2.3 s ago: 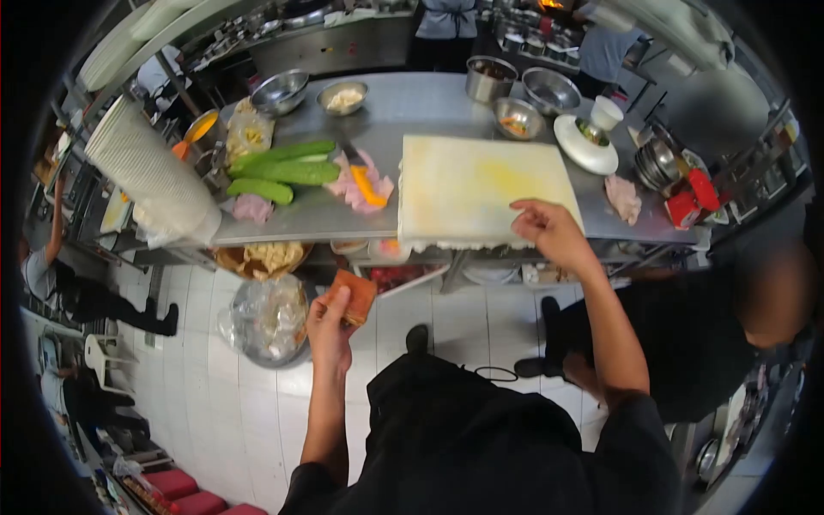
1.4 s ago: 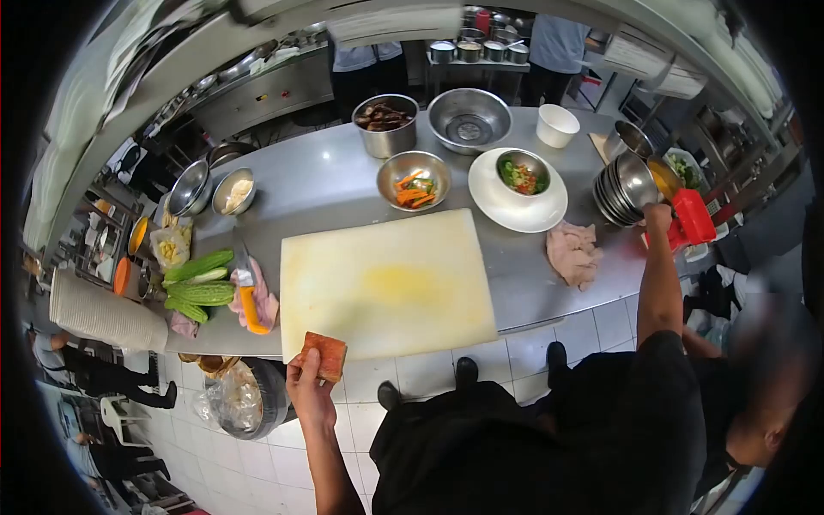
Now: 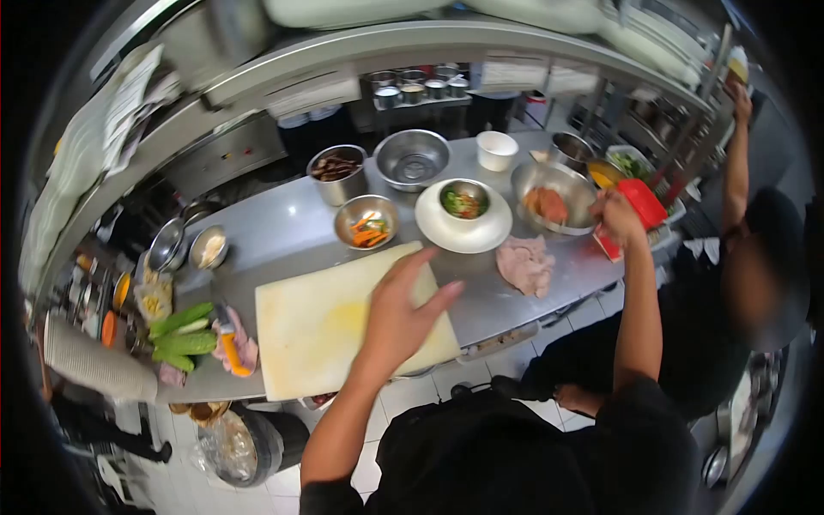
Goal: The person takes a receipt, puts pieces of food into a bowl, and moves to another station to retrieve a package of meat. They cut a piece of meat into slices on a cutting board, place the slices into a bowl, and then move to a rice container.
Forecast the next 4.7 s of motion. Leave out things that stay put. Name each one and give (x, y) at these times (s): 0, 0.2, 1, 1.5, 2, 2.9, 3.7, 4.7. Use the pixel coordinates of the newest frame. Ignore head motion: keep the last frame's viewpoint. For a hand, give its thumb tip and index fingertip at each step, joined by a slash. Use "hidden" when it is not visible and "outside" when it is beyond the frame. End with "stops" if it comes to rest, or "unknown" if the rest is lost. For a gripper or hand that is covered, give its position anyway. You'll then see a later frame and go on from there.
block of pork belly: (546, 205) (623, 164) (646, 195) (645, 194) (645, 194) hidden (490, 259) (343, 327)
small steel bowl: (556, 197) (625, 162) (646, 195) stops
left hand: (455, 289)/(430, 251) (341, 354)/(323, 335) (346, 469)/(338, 471) (344, 466)/(341, 469) (360, 488)/(354, 490) (464, 509)/(449, 514) (419, 493)/(405, 496) (240, 360)/(229, 361)
right hand: (593, 206)/(596, 198) (657, 178)/(651, 179) (672, 197)/(669, 207) (685, 213)/(681, 224) (677, 195)/(680, 206) (637, 195)/(638, 187) (500, 274)/(480, 236) (393, 298)/(392, 289)

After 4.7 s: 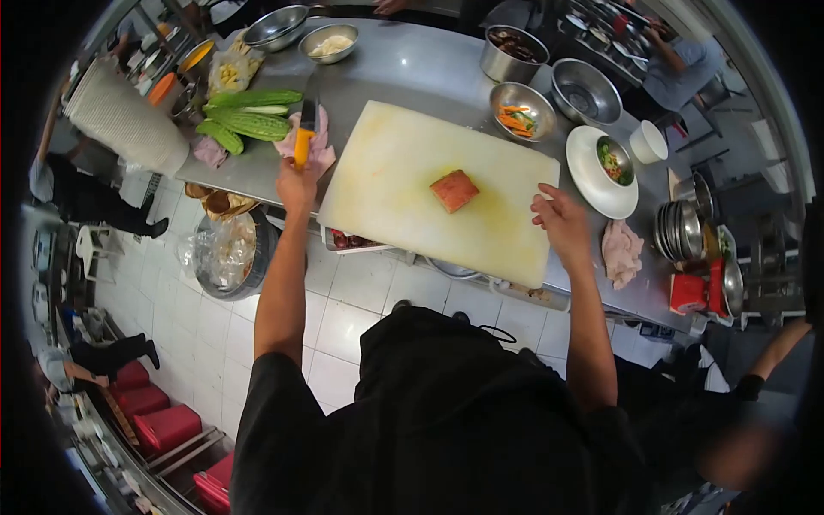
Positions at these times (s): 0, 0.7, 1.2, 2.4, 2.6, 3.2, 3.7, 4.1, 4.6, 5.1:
knife with orange handle: (306, 126) (418, 186) (511, 248) (525, 266) (526, 264) (530, 264) (533, 266) (522, 236) (521, 250) (505, 248)
left hand: (309, 164)/(292, 160) (396, 261)/(392, 242) (459, 200)/(442, 170) (458, 202)/(435, 178) (454, 207)/(432, 194) (460, 208)/(446, 190) stops
right hand: (537, 198)/(536, 188) (417, 252)/(437, 214) (512, 291)/(517, 261) (537, 300)/(537, 279) (538, 291)/(541, 279) (547, 298)/(552, 288) (554, 294)/(561, 286) (536, 255)/(548, 258) (534, 275)/(547, 273) (516, 275)/(526, 268)

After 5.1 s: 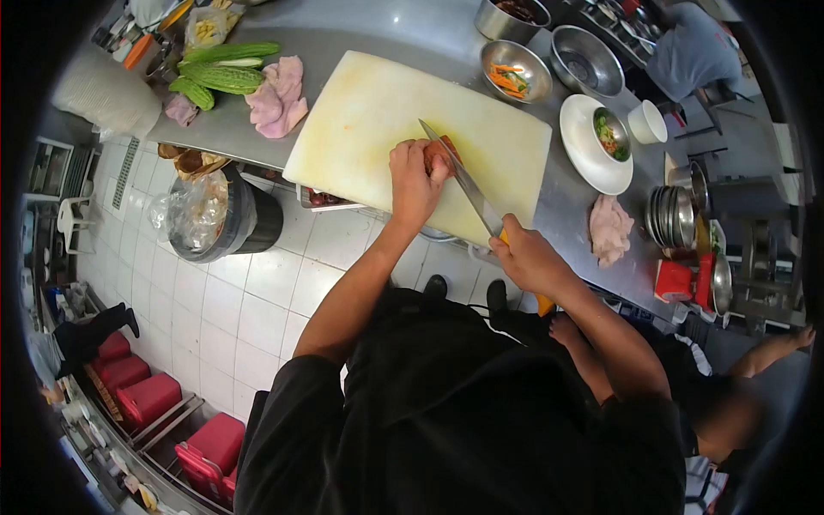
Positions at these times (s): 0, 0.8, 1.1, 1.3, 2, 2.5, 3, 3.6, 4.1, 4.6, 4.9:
block of pork belly: (436, 156) (438, 157) (438, 161) (425, 160) (580, 232) (680, 270) (713, 285) (713, 285) (696, 275) (655, 252) (393, 224)
knife with orange handle: (485, 212) (471, 212) (529, 271) (539, 218) (487, 160) stops
left hand: (439, 162)/(428, 144) (441, 157)/(428, 143) (447, 172)/(427, 136) (437, 173)/(420, 140) (576, 276)/(593, 170) (463, 162)/(442, 140) (439, 145)/(408, 130) (433, 142)/(399, 128) (427, 167)/(397, 152) (462, 286)/(439, 254) (323, 331)/(302, 309)
right hand: (495, 243)/(507, 237) (484, 252)/(497, 244) (552, 316)/(561, 307) (547, 262)/(557, 245) (585, 254)/(579, 219) (730, 276)/(735, 282) (719, 273)/(725, 280) (731, 284)/(734, 290) (719, 275)/(718, 277) (668, 267)/(657, 232) (417, 203)/(387, 191)

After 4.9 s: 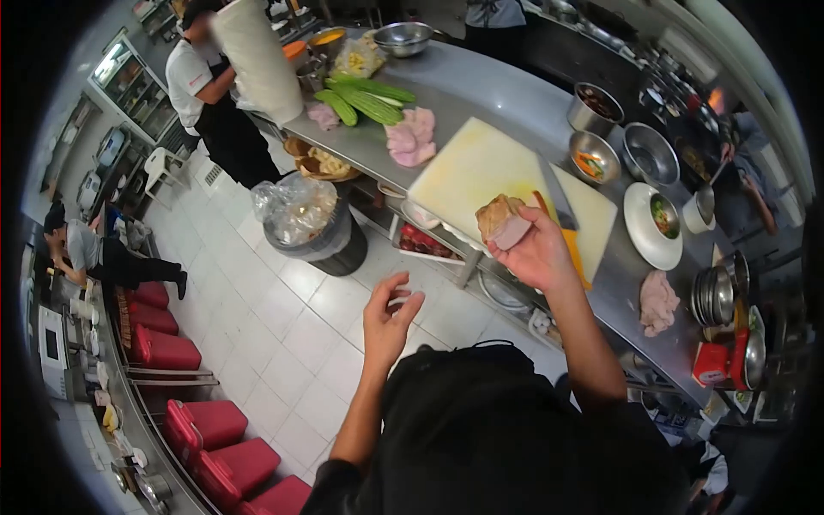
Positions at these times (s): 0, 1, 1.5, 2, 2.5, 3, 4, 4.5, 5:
block of pork belly: (503, 221) (477, 184) (489, 178) (488, 178) (485, 179) (483, 182) (480, 177) (484, 180) (486, 181)
knife with orange handle: (565, 219) (565, 219) (565, 219) (567, 225) (567, 224) (522, 233) (501, 226) (502, 239) (502, 253)
left hand: (420, 297)/(408, 277) (474, 212)/(458, 178) (487, 196)/(490, 169) (489, 189)/(495, 164) (481, 178)/(477, 160) (481, 180)/(477, 168) stops
right hand: (523, 207)/(503, 201) (475, 194)/(471, 164) (686, 265)/(685, 263) (572, 252)/(584, 238) (565, 227)/(573, 220) (514, 230)/(524, 243) (491, 229)/(504, 239) (496, 246)/(509, 255) (495, 263)/(508, 266)

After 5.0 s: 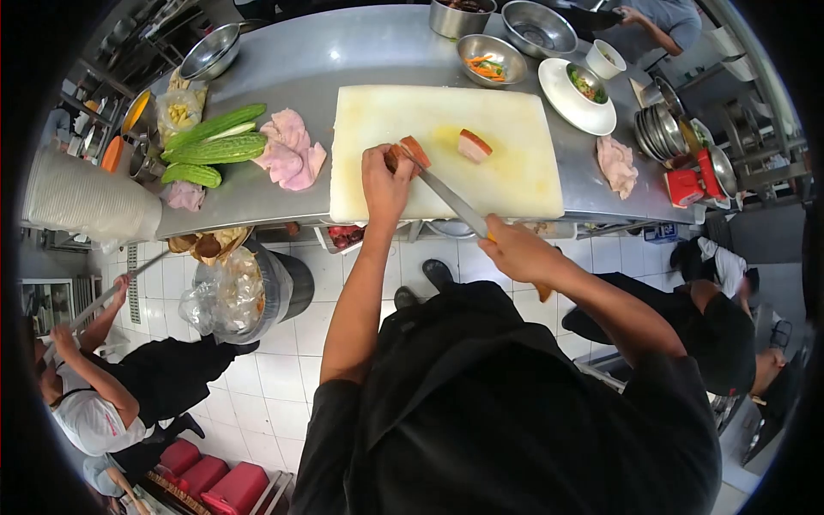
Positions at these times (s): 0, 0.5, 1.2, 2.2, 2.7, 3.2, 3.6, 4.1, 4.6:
block of pork belly: (407, 154) (413, 162) (419, 166) (414, 166) (393, 171) (378, 187) (366, 228) (363, 258) (312, 172)
knife with orange handle: (471, 219) (475, 226) (478, 234) (499, 134) stops
small steel bowl: (668, 130) (668, 130) (668, 130) (668, 130) (668, 130) hidden hidden hidden (302, 159)
left hand: (406, 161)/(391, 152) (407, 158)/(395, 153) (415, 165)/(404, 155) (442, 173)/(420, 143) (429, 165)/(389, 149) (410, 189)/(364, 174) (399, 234)/(346, 227) (400, 310)/(331, 293) (325, 292)/(256, 264)
right hand: (481, 242)/(493, 234) (493, 252)/(500, 241) (495, 260)/(505, 253) (625, 126)/(625, 126) (677, 155)/(681, 152) (567, 130)/(561, 111) (457, 198)/(437, 176) (524, 154)/(486, 125) (341, 139)/(344, 131)

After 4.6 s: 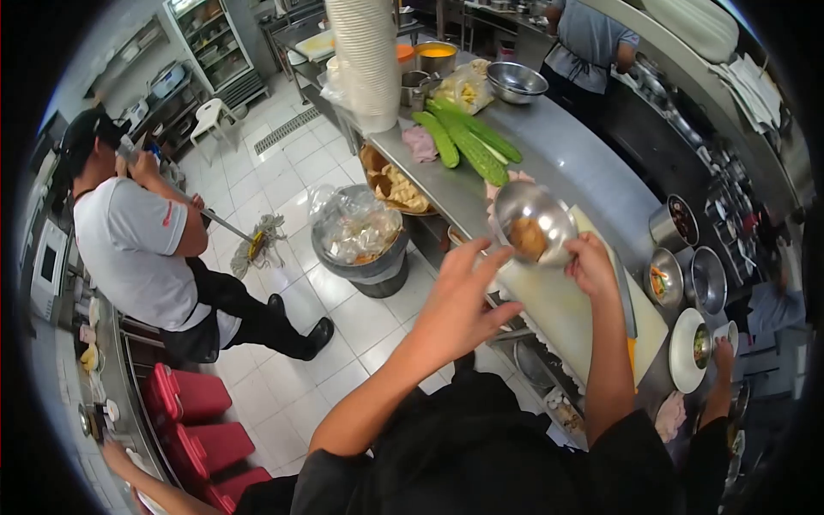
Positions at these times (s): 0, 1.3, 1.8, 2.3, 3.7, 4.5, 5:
block of pork belly: (527, 237) (550, 116) stops
small steel bowl: (533, 224) (551, 114) stops
small steel bowl: hidden (545, 17) (545, 17) (545, 17) (633, 190) (724, 428) (719, 419)
pink cloth: (505, 184) (515, 188) (518, 189) (524, 201) (562, 237) stops
left hand: (516, 308)/(509, 252) (504, 221)/(512, 202) (499, 218)/(512, 209) (503, 222)/(511, 213) (622, 185)/(616, 177) (733, 431)/(729, 416) (654, 331)/(666, 317)
right hand: (567, 241)/(572, 239) (506, 222)/(510, 211) (505, 223)/(508, 222) (562, 266)/(560, 253) (616, 441)/(617, 435) (644, 514)/(641, 511) (721, 498)/(714, 505)

